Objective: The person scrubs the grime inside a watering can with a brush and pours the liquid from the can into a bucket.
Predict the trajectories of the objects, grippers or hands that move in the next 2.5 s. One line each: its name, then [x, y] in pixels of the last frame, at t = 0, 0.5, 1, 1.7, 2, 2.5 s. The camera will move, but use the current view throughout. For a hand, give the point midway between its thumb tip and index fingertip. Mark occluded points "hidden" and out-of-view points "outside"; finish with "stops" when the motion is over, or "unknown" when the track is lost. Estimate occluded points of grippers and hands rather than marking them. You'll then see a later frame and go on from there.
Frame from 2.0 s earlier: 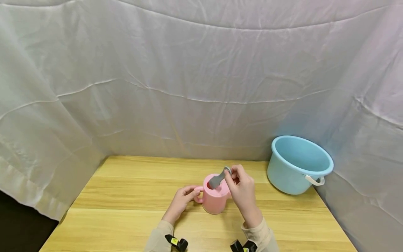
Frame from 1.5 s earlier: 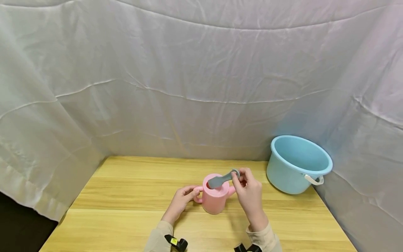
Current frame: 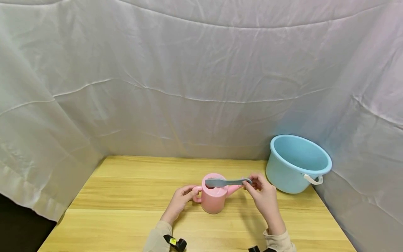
gray-blue scrubbing brush: [229, 183] [229, 183] [233, 182] [239, 178] [244, 176] [252, 173]
right hand: [246, 181] [247, 183] [252, 182] [259, 180] [264, 179] [272, 177]

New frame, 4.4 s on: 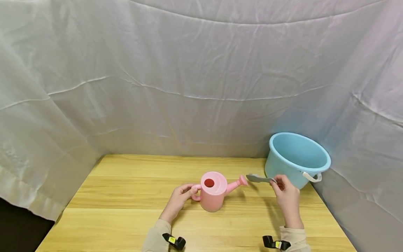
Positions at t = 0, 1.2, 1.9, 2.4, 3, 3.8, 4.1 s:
gray-blue scrubbing brush: [262, 180] [257, 184] [255, 190] [256, 191] [254, 193] stops
right hand: [273, 181] [265, 187] [263, 199] [263, 203] [261, 208] [264, 214] [264, 214]

